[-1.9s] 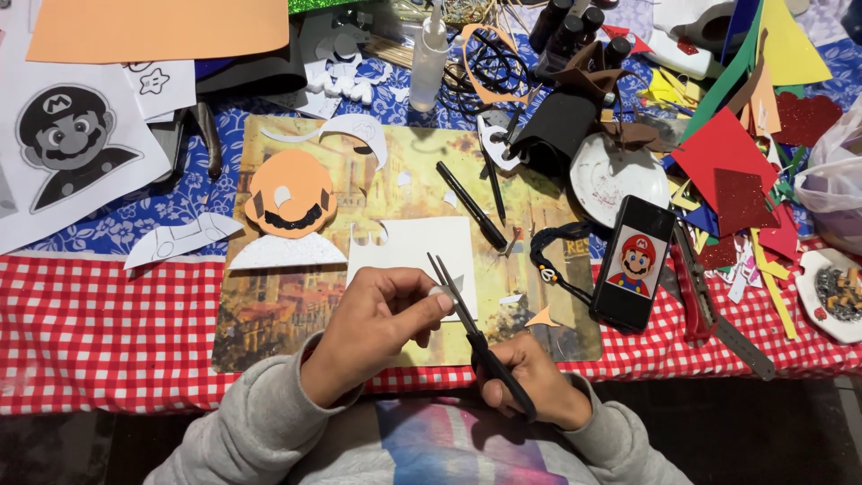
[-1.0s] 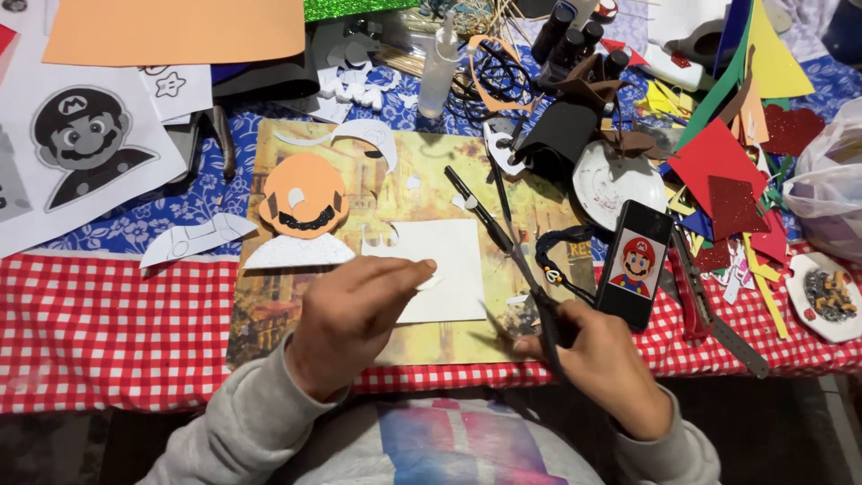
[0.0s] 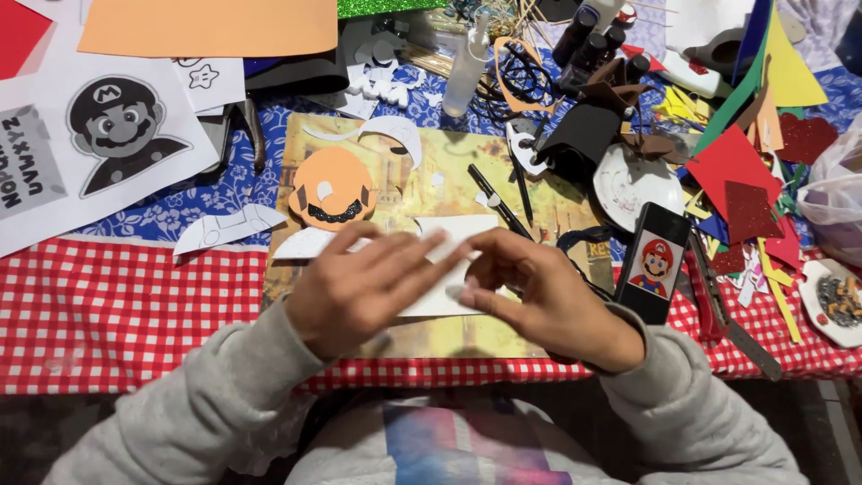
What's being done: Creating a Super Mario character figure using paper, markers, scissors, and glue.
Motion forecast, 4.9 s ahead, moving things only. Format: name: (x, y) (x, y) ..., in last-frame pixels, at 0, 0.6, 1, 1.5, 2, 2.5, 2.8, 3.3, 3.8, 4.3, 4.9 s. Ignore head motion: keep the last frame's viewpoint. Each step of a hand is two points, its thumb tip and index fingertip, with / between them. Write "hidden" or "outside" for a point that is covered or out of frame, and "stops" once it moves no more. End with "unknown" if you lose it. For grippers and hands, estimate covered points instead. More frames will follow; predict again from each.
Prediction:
left hand: (431, 292)/(463, 263) (346, 254)/(338, 225) (359, 260)/(338, 222) (361, 262)/(340, 222) (363, 263)/(342, 223) (362, 263)/(339, 223) (363, 269)/(338, 223) (371, 273)/(339, 224) (372, 274)/(340, 223) (370, 275)/(340, 223) (326, 242)/(316, 213)
right hand: (463, 299)/(464, 264) (340, 168)/(347, 162) (336, 184)/(338, 181) (340, 194)/(338, 188) (343, 197)/(339, 187) (342, 185)/(341, 176) (347, 199)/(340, 188) (342, 200)/(343, 185) (343, 199)/(346, 191) (338, 204)/(344, 190) (338, 196)/(346, 187)

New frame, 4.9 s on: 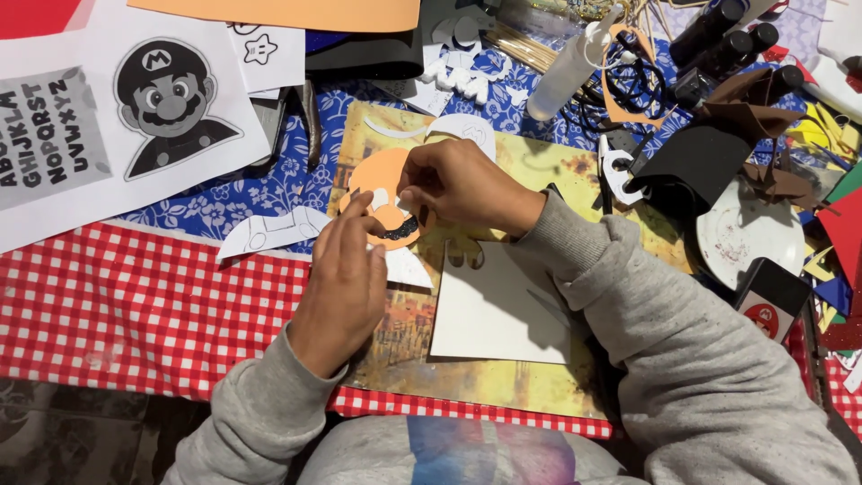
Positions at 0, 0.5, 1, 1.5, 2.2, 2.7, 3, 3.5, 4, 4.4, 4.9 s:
white foam eye piece: (403, 202) (407, 201) (413, 199) (419, 197) (419, 197) (476, 243) (413, 221) (411, 206) (493, 263) (426, 208) (401, 213)
orange foam Mario head figure: (385, 206) (385, 206) (385, 206) (385, 206) (398, 200) (458, 254) (394, 237) (391, 224) (478, 272) (407, 218) (381, 221)
white foam sheet: (501, 302) (501, 302) (501, 302) (501, 302) (501, 302) (501, 302) (518, 297) (768, 232) outside outside outside
left hand: (387, 253)/(380, 220) (371, 254)/(371, 229) (375, 255)/(376, 230) (383, 269)/(350, 227) (378, 262)/(359, 230) (419, 339)/(396, 296) (380, 330)/(343, 287) (372, 329)/(333, 285) (439, 350)/(422, 305) (390, 318)/(356, 277) (368, 321)/(331, 281)
right hand: (403, 199)/(413, 189) (395, 200)/(381, 190) (394, 206)/(377, 207) (607, 284)/(597, 264) (595, 334)/(601, 311) (574, 325)/(581, 292) (538, 350)/(525, 312) (809, 292)/(804, 282) unknown

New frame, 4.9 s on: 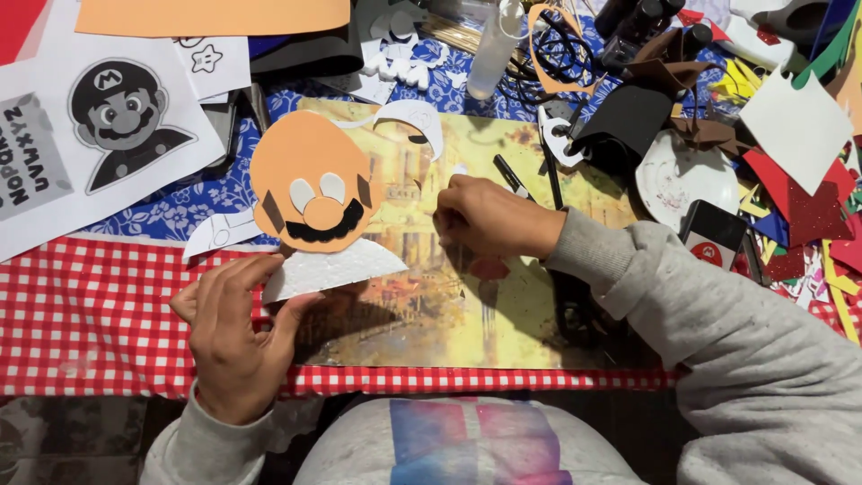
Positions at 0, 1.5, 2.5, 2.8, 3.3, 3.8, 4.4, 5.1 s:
white foam eye piece: (333, 187) (344, 186) (332, 182) (405, 222) (429, 266) (432, 266) hidden hidden
orange foam Mario head figure: (315, 197) (327, 196) (312, 194) (389, 229) (415, 274) stops
left hand: (317, 297)/(274, 260) (325, 296)/(286, 257) (317, 297)/(273, 261) (369, 325)/(337, 281) (393, 352)/(374, 299) (424, 298)/(413, 260) (424, 300)/(415, 267) (426, 299)/(417, 276)
right hand: (444, 233)/(451, 221) (511, 181)/(506, 166) (453, 394)/(404, 311) (476, 245)/(464, 181) (458, 262)/(447, 248) (439, 261)/(440, 255) (438, 266)/(439, 253) (433, 267)/(436, 260)

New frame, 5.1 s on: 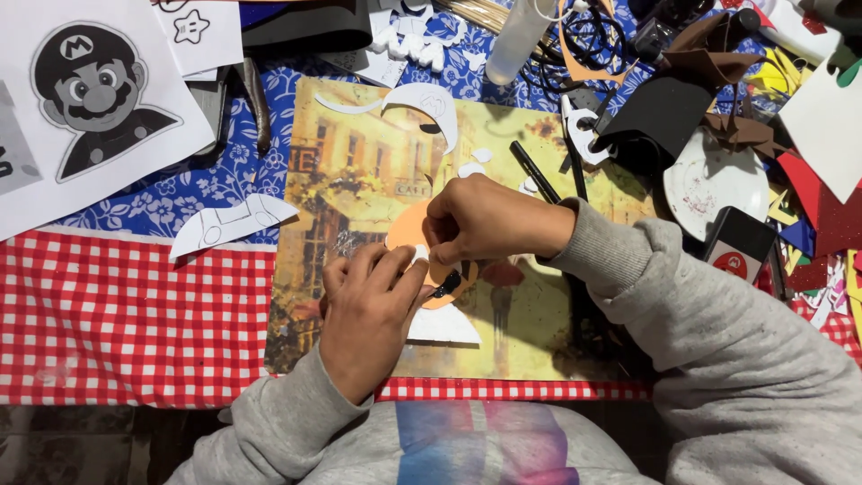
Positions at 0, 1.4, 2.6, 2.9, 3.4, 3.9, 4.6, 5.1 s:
white foam eye piece: hidden hidden hidden hidden (462, 261) (462, 266) (465, 264) (472, 320)
left hand: (432, 293)/(424, 269) (427, 300)/(429, 275) (420, 299)/(427, 276) (420, 296)/(427, 276) (422, 296)/(421, 274) (417, 298)/(416, 277) (416, 308)/(413, 290) (474, 356)/(463, 332)
right hand: (441, 259)/(444, 250) (447, 253)/(461, 252) (436, 262)/(443, 253) (450, 264)/(453, 250) (489, 201)/(506, 201) (461, 263)/(481, 250) (463, 268)/(477, 250) (472, 325)/(469, 289)

